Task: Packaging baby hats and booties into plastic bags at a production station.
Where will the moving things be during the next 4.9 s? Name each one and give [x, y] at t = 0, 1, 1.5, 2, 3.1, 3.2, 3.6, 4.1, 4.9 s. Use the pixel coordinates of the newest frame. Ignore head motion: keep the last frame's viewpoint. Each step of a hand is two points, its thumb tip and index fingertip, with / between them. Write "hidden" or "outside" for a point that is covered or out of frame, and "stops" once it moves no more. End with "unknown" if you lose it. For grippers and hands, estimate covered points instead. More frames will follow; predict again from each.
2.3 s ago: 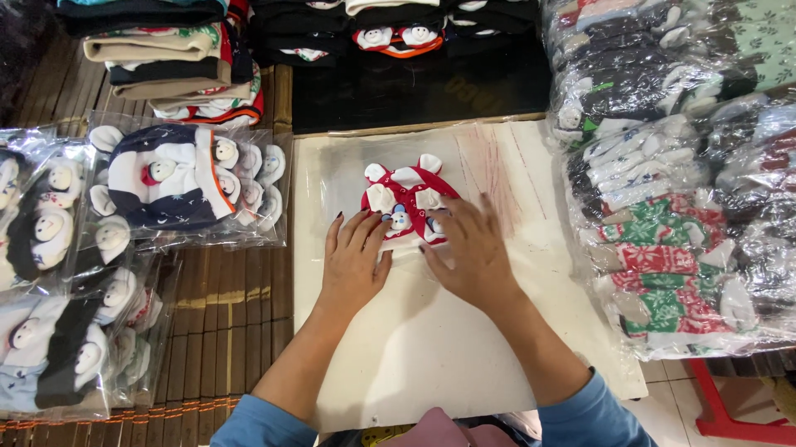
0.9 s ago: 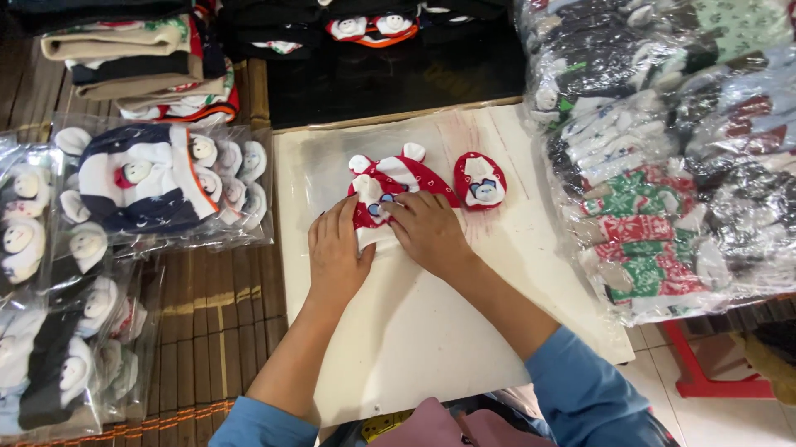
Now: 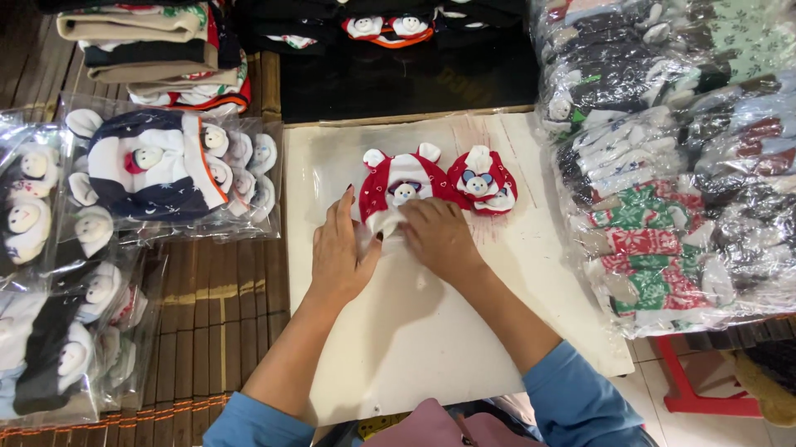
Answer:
red and white baby hat with ears: [404, 194] [457, 154] [391, 208] [399, 206] [406, 206] [406, 205] [402, 211] [402, 202] [401, 197]
red baby bootie with snowman face: [478, 178] [478, 178] [478, 178] [478, 178] [478, 178] [478, 178] [469, 175] [475, 171] [393, 233]
left hand: [378, 239]/[352, 192] [367, 227]/[367, 210] [360, 226]/[348, 191] [400, 248]/[399, 213] [409, 258]/[401, 212] [409, 259]/[401, 213] [397, 264]/[391, 230] [387, 243]/[382, 233] [373, 237]/[372, 232]
right hand: [404, 229]/[402, 209] [465, 204]/[470, 181] [406, 245]/[390, 233] [409, 195]/[400, 177] [406, 159]/[398, 143] [410, 150]/[403, 131] [476, 205]/[475, 177] [478, 186]/[480, 168] [394, 255]/[391, 249]

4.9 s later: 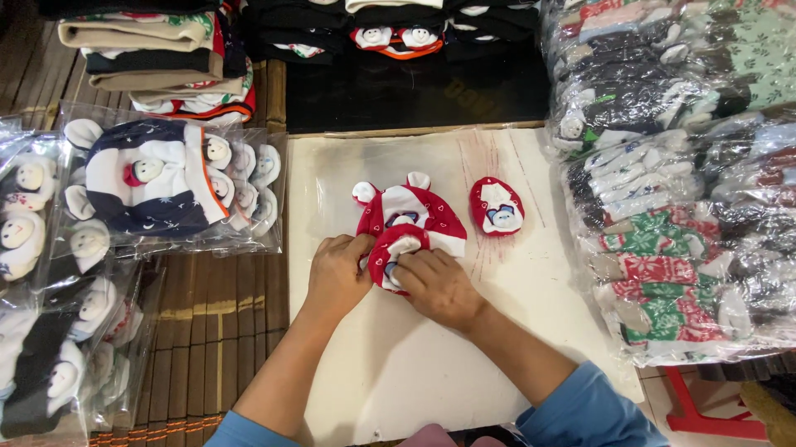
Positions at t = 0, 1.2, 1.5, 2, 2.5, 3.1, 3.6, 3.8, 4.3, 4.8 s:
left hand: [375, 255]/[374, 250] [393, 257]/[392, 251] [394, 256]/[391, 249] [389, 251]/[387, 245] [375, 263]/[383, 236] [377, 260]/[365, 250] [379, 259]/[371, 258] [380, 260]/[370, 258] [374, 267]/[370, 257] [375, 268]/[375, 253]
right hand: [397, 277]/[394, 270] [392, 279]/[390, 272] [390, 280]/[391, 267] [388, 286]/[386, 262] [399, 277]/[389, 262] [391, 280]/[390, 263] [393, 263]/[399, 265] [378, 285]/[386, 281] [414, 266]/[413, 265] [411, 282]/[413, 272]

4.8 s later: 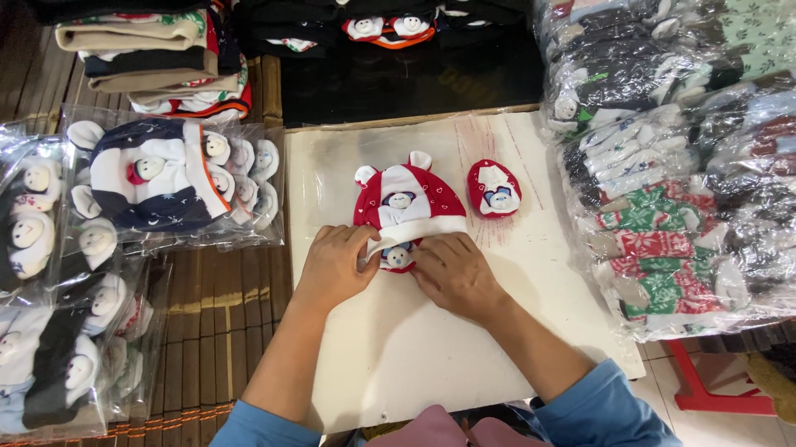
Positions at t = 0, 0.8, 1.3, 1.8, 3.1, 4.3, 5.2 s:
red baby bootie with snowman face: [494, 189] [490, 190] [513, 185] [513, 188] hidden [443, 235] [442, 254]
left hand: [377, 256]/[376, 242] [386, 251]/[391, 228] [387, 248]/[391, 223] [418, 233]/[420, 216] [429, 229]/[426, 226] [418, 235]/[421, 232] [419, 236]/[420, 230]
right hand: [412, 268]/[414, 259] [485, 223]/[486, 190] [535, 187]/[535, 187] [528, 200]/[530, 196] [426, 259]/[424, 229] [462, 226]/[462, 210] [466, 243]/[470, 227]

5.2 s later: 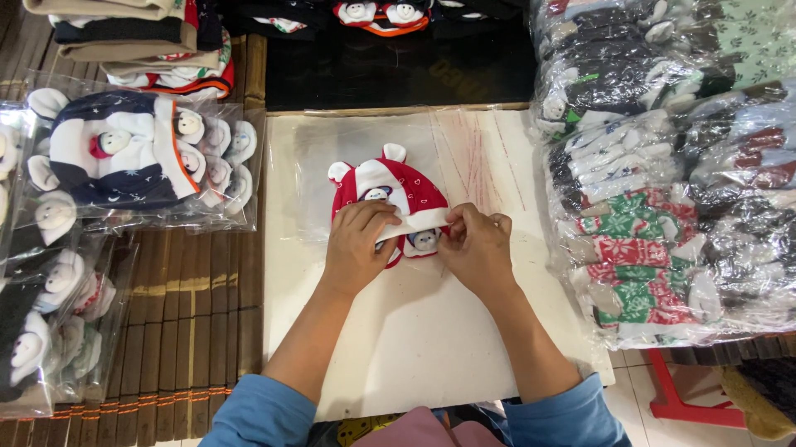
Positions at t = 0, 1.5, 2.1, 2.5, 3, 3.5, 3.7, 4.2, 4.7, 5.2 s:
left hand: [396, 230]/[397, 225] [396, 248]/[401, 242] [391, 250]/[389, 220] [392, 251]/[363, 202] [387, 250]/[390, 217] [390, 255]/[386, 211] [389, 258]/[394, 218] [389, 260]/[394, 219] [389, 260]/[391, 228] [390, 264]/[397, 224]
right hand: [445, 241]/[450, 224] [426, 254]/[423, 241] [404, 224]/[399, 209] [411, 250]/[396, 222] [411, 239]/[411, 236] [406, 233]/[399, 226] [402, 214]/[394, 206] [354, 185]/[356, 178] [373, 219]/[364, 184] [397, 206]/[380, 182]

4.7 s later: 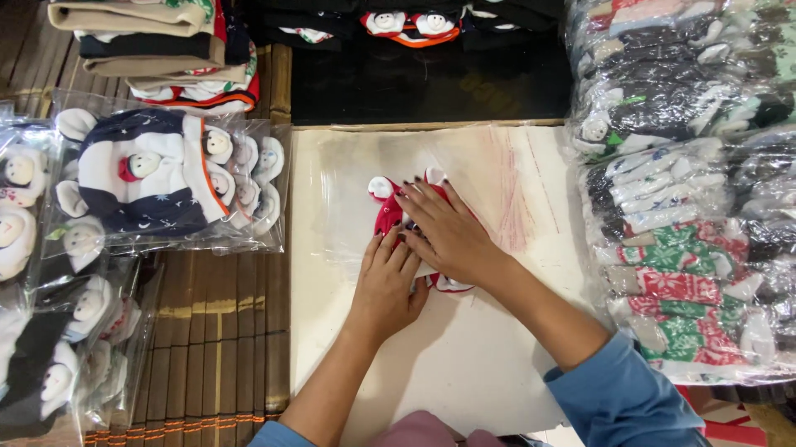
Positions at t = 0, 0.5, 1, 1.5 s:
left hand: [419, 279]/[422, 246] [421, 283]/[429, 243] [394, 262]/[383, 225] [400, 270]/[375, 243]
right hand: [404, 238]/[396, 201] [431, 226]/[413, 200] [457, 261]/[445, 230] [460, 259]/[456, 250]

